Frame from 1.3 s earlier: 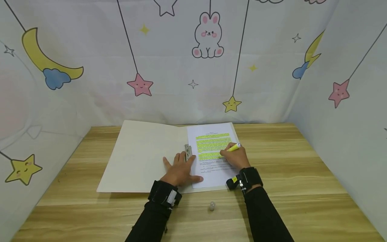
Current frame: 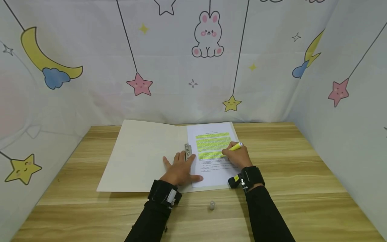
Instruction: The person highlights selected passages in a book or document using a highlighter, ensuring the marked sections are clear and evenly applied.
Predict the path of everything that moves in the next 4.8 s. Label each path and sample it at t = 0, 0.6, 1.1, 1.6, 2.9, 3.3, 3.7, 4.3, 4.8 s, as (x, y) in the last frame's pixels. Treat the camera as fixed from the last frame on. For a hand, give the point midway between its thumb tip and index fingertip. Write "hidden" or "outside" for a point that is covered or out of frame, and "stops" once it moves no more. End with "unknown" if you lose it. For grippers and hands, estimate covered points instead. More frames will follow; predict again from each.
yellow highlighter: (235, 147) (237, 147) (238, 147) (238, 146) (240, 147) (241, 146) stops

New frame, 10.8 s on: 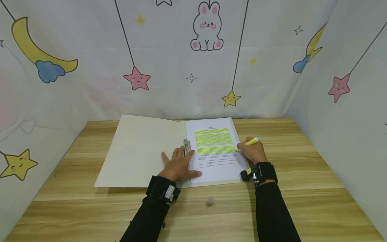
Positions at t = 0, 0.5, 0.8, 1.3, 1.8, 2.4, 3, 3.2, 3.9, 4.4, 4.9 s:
yellow highlighter: (251, 142) (253, 142) (246, 136) (215, 145) (213, 146) (213, 146) (214, 146) stops
right hand: (236, 147) (238, 146) (228, 140) (201, 149) (199, 150) (200, 151) (201, 151) stops

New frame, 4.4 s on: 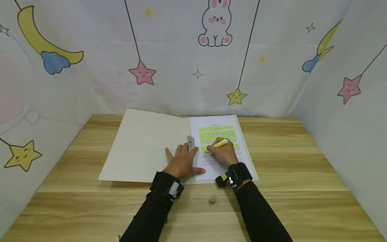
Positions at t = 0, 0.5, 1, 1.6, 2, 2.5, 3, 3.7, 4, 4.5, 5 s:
yellow highlighter: (220, 144) (221, 144) (222, 143) (222, 143) (223, 143) (224, 143) (225, 142) stops
right hand: (207, 148) (208, 148) (209, 148) (209, 148) (211, 148) (211, 148) (212, 148) stops

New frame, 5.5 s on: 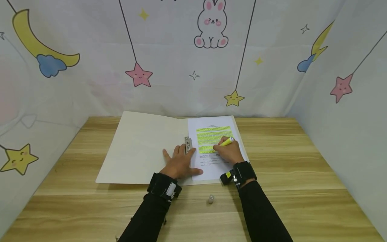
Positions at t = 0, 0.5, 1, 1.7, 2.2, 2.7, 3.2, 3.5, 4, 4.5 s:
yellow highlighter: (226, 143) (227, 142) (228, 142) (230, 142) (231, 142) (233, 142) stops
right hand: (214, 148) (215, 147) (216, 147) (218, 147) (219, 147) (220, 147) stops

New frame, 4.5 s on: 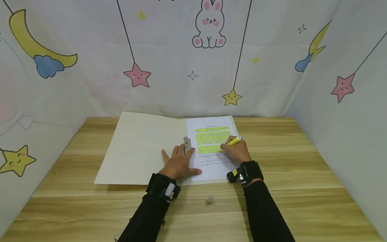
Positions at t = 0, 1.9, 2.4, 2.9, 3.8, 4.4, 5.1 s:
yellow highlighter: (234, 141) (238, 141) (238, 141) (239, 141) (241, 141) stops
right hand: (221, 147) (224, 146) (225, 146) (226, 146) (227, 146) stops

